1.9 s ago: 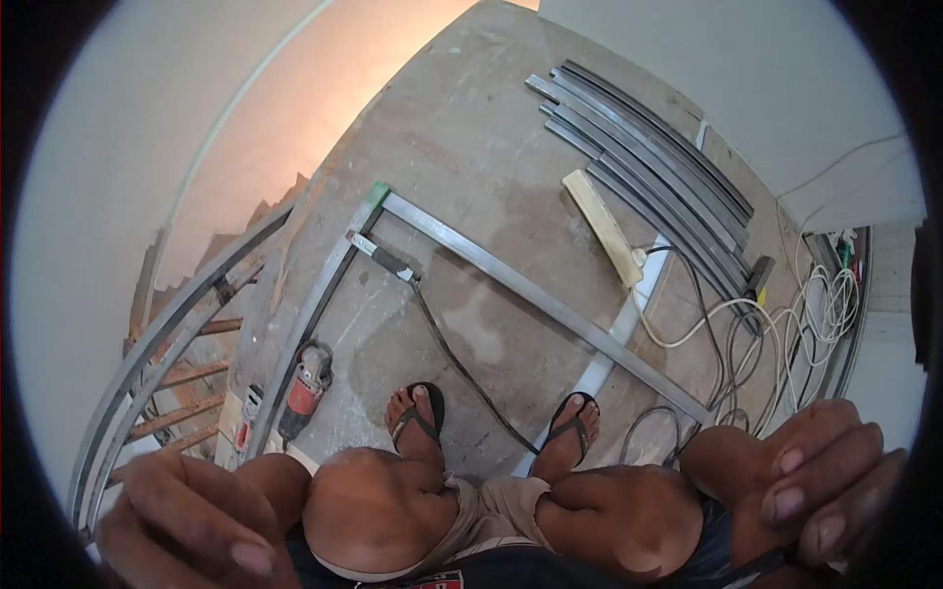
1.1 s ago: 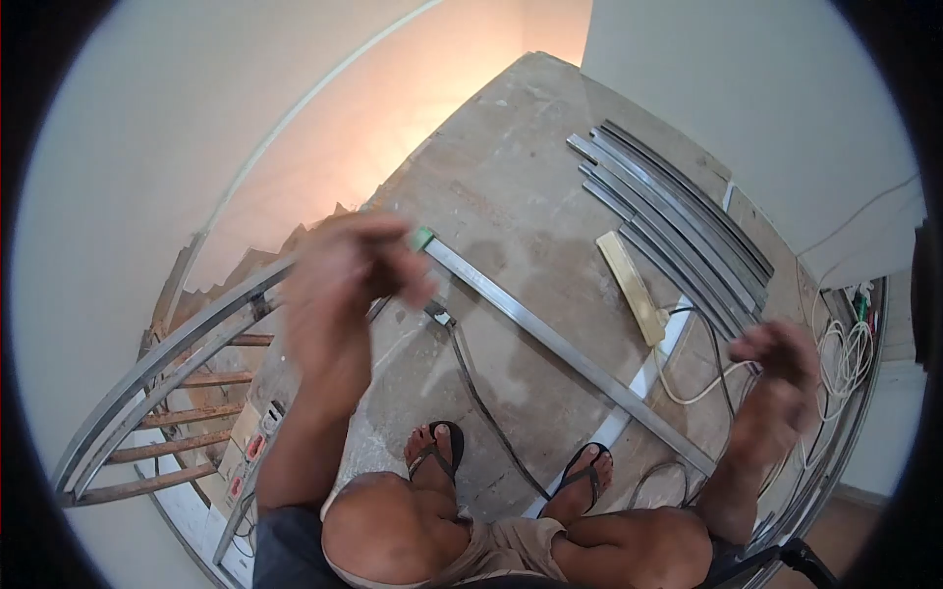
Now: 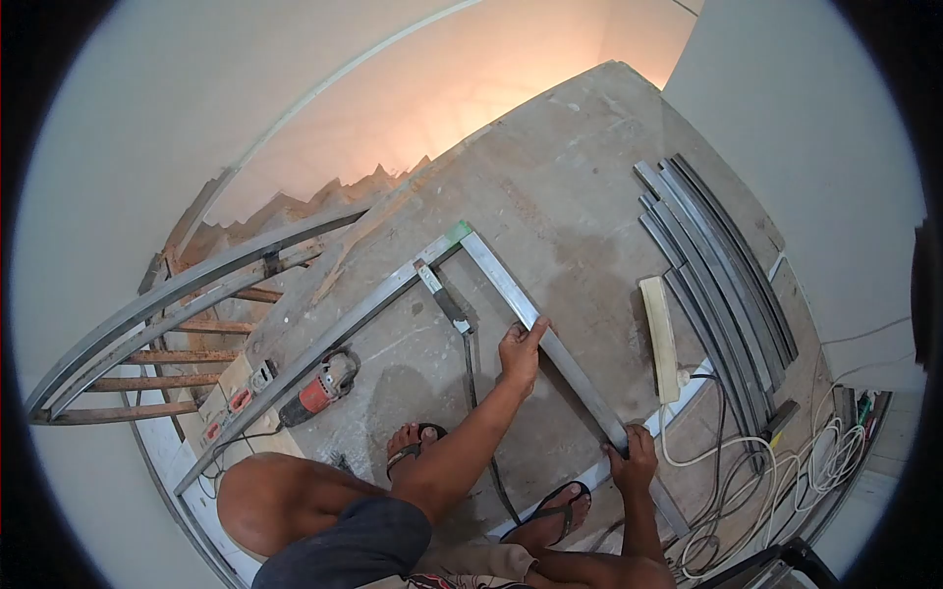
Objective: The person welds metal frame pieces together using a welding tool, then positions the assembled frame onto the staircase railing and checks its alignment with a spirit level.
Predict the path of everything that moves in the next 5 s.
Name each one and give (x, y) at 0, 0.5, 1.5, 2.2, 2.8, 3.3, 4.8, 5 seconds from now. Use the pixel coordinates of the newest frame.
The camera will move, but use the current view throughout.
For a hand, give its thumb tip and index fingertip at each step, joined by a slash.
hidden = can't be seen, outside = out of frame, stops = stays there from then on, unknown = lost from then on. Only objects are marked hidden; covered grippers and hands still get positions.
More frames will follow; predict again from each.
straight square steel tube: (572, 374) (576, 379) (575, 375) (617, 447) (596, 409) (562, 366) (549, 337) (546, 338)
black welding electrode holder with rod: hidden hidden hidden (656, 576) (659, 567) outside (580, 291) (590, 304)
left hand: (542, 318)/(542, 323) (535, 315)/(541, 322) (532, 311)/(541, 320) (521, 303)/(541, 313) (520, 307)/(537, 314) (532, 310)/(538, 325) (543, 309)/(526, 327) (548, 308)/(525, 331)
right hand: (609, 448)/(627, 429) (609, 449)/(628, 429) (621, 455)/(643, 437) (682, 582)/(683, 583) (637, 583)/(647, 582) outside (566, 374)/(609, 283) (573, 381)/(617, 294)

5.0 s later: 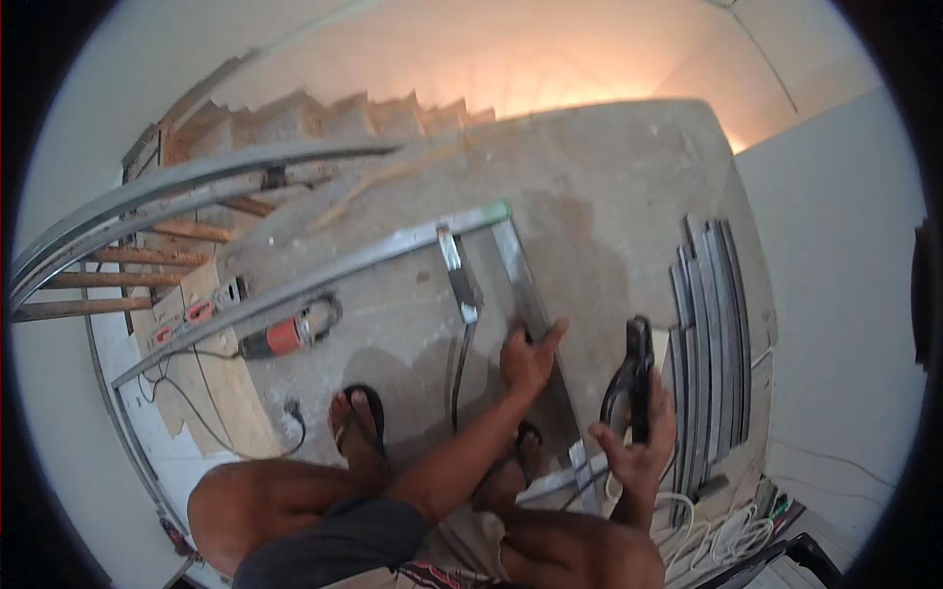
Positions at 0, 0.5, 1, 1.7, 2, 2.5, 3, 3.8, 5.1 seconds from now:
black welding electrode holder with rod: (635, 375) (629, 373) (623, 380) (624, 377) (628, 380) (623, 385) (623, 390) (620, 387) (631, 389)
left hand: (563, 328)/(528, 337) (543, 321)/(530, 339) stops
right hand: (583, 432)/(655, 367) (577, 435)/(647, 365) (571, 440)/(645, 370) (573, 434)/(642, 368) (576, 439)/(646, 371) (574, 440)/(642, 374) (571, 453)/(642, 386) (567, 449)/(635, 383) (574, 449)/(645, 385)

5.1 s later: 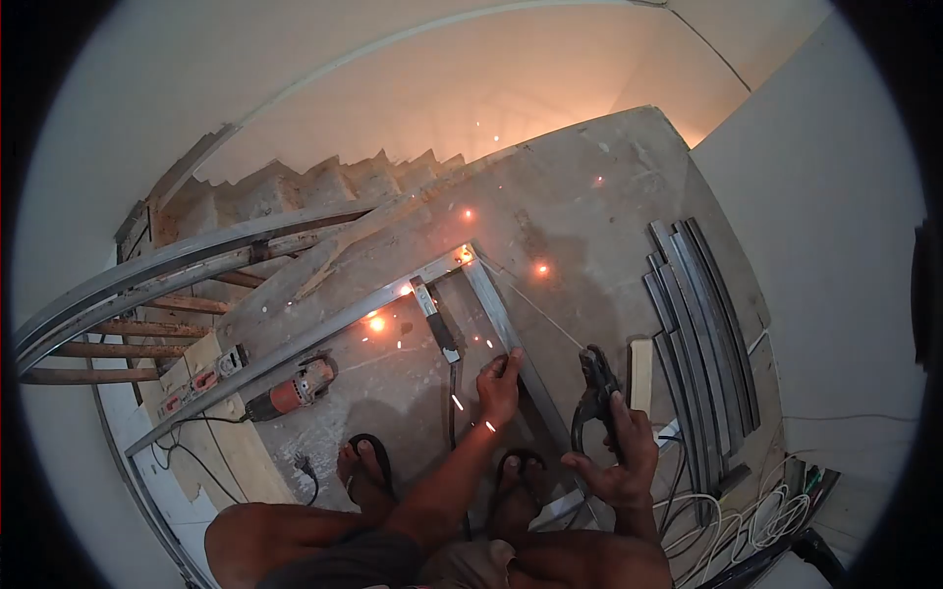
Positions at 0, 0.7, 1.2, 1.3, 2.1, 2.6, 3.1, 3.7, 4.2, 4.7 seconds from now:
black welding electrode holder with rod: (598, 398) (616, 369) (580, 379) (583, 379) (589, 375) (585, 384) stops
right hand: (560, 464)/(618, 392) (599, 409)/(629, 364) (603, 378)/(591, 359) (604, 382)/(593, 360) (580, 392)/(585, 369) (553, 396)/(562, 387) stops

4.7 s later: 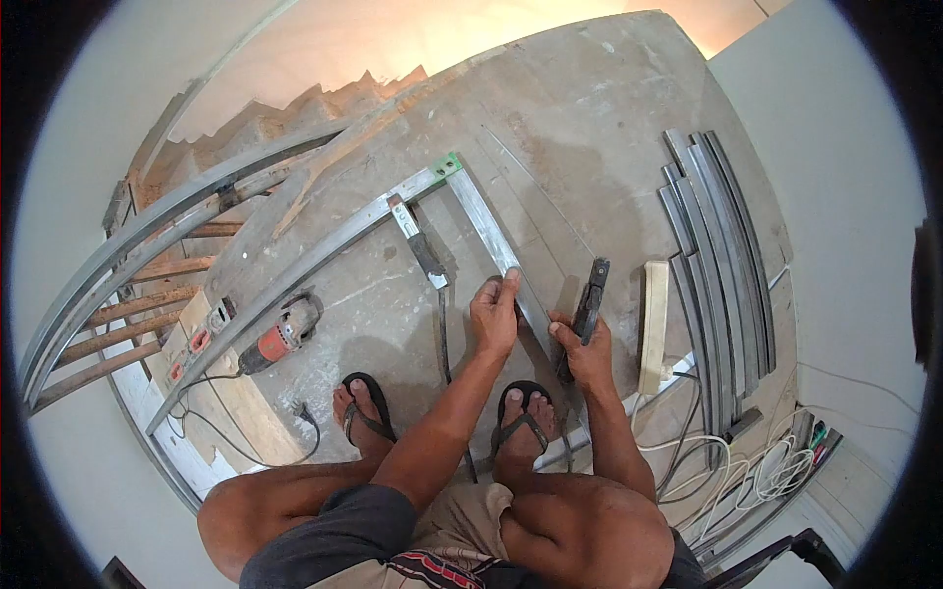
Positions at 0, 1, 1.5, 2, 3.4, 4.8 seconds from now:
black welding electrode holder with rod: (588, 312) (585, 310) (606, 320) (597, 342) (585, 351) (587, 350)
right hand: (557, 326)/(566, 313) (553, 324)/(563, 313) (575, 333)/(585, 324) (555, 398)/(624, 317) (543, 410)/(606, 319) (547, 414)/(611, 327)

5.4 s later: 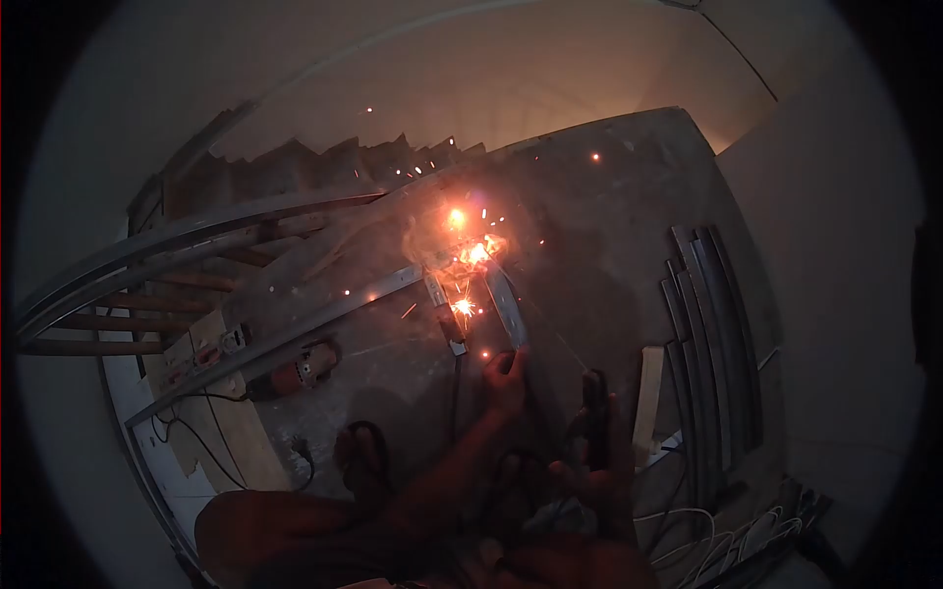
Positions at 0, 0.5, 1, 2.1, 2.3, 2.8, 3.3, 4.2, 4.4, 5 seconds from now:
black welding electrode holder with rod: (594, 417) (589, 416) (592, 416) (622, 392) (612, 393) (607, 379) stops
right hand: (549, 471)/(614, 396) (546, 465)/(608, 396) (545, 470)/(613, 395) (642, 400)/(626, 373) (624, 412)/(621, 373) (615, 385)/(628, 378) (561, 467)/(584, 451) stops

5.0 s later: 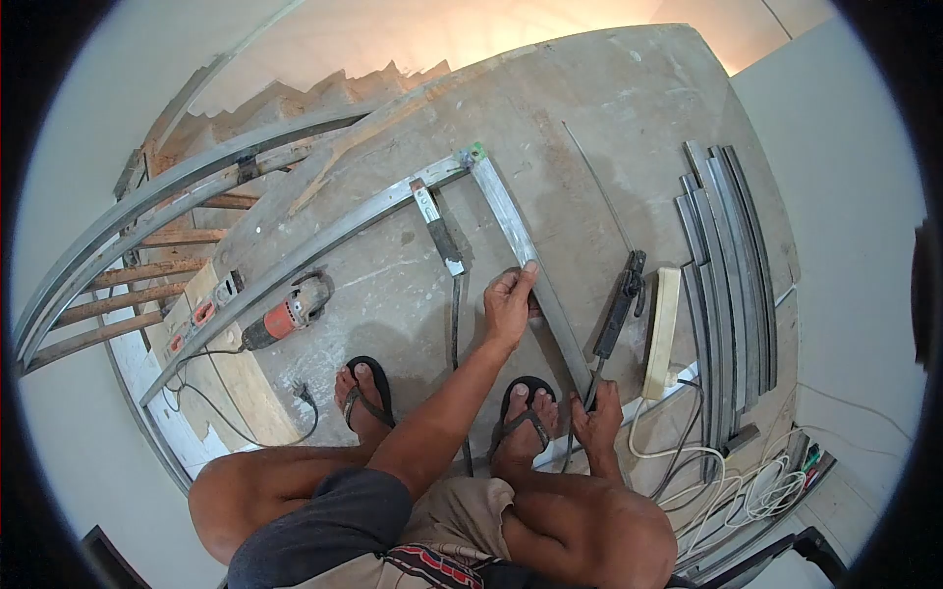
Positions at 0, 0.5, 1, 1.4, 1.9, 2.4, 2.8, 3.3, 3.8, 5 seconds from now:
right hand: (575, 397)/(593, 380) (576, 403)/(593, 385) (575, 405)/(590, 390) (574, 401)/(587, 387) (574, 403)/(588, 383) (574, 398)/(592, 378) (604, 316)/(623, 311) (603, 314)/(614, 313) (571, 380)/(599, 364) (575, 401)/(589, 384)

